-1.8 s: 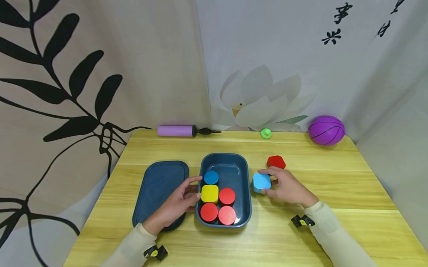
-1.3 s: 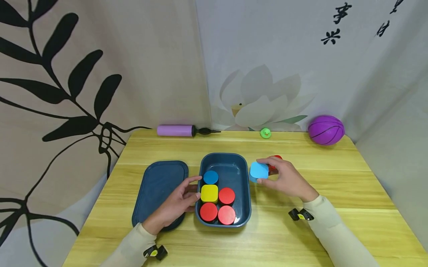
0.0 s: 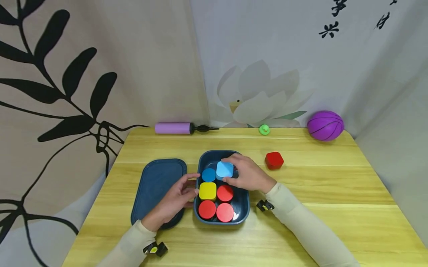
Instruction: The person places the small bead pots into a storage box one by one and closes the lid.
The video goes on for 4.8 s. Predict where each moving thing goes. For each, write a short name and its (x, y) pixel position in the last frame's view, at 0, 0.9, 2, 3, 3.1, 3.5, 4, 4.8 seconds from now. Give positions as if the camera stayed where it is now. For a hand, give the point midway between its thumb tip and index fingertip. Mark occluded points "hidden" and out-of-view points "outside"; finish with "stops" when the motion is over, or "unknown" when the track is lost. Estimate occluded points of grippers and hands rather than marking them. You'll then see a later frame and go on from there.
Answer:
red square bead pot: (274, 160) (274, 160) (274, 160) (273, 161) (273, 160) (272, 159) (267, 156) (241, 152)
right hand: (218, 171) (217, 177) (248, 153) (270, 159) (271, 159) (270, 158) (264, 155) (238, 151)

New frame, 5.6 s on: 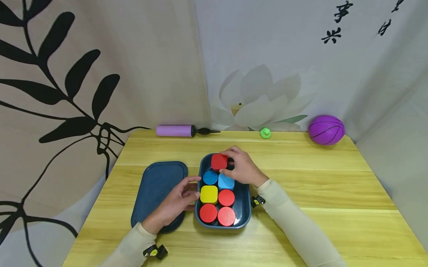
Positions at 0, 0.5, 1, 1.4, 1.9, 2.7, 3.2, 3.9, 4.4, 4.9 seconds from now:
dark blue box lid: (160, 194) (160, 194) (160, 194) (160, 194) (160, 194) (160, 194) (160, 196) (156, 197) (150, 196) (154, 183)
left hand: (196, 186) (197, 185) (197, 185) (197, 185) (191, 184) (147, 187) (137, 192) (128, 196) (123, 195) (124, 189)
right hand: (216, 162) (214, 166) (215, 165) (218, 163) (211, 170) (169, 193) (164, 191) (168, 196) (167, 193) (177, 182)

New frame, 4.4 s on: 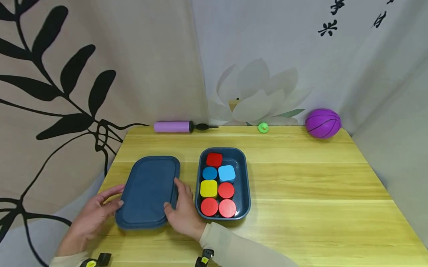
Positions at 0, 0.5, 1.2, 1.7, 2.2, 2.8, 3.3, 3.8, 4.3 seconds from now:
dark blue box lid: (149, 191) (153, 179) (186, 172) (209, 163) (222, 146) (219, 157) (221, 171) (221, 177) (222, 182)
left hand: (122, 191) (124, 185) (155, 175) (177, 169) (192, 158) (188, 149) (190, 161) (194, 168) (196, 170)
right hand: (167, 189) (177, 178) (209, 158) (231, 142) (247, 138) (249, 148) (243, 160) (240, 167) (240, 172)

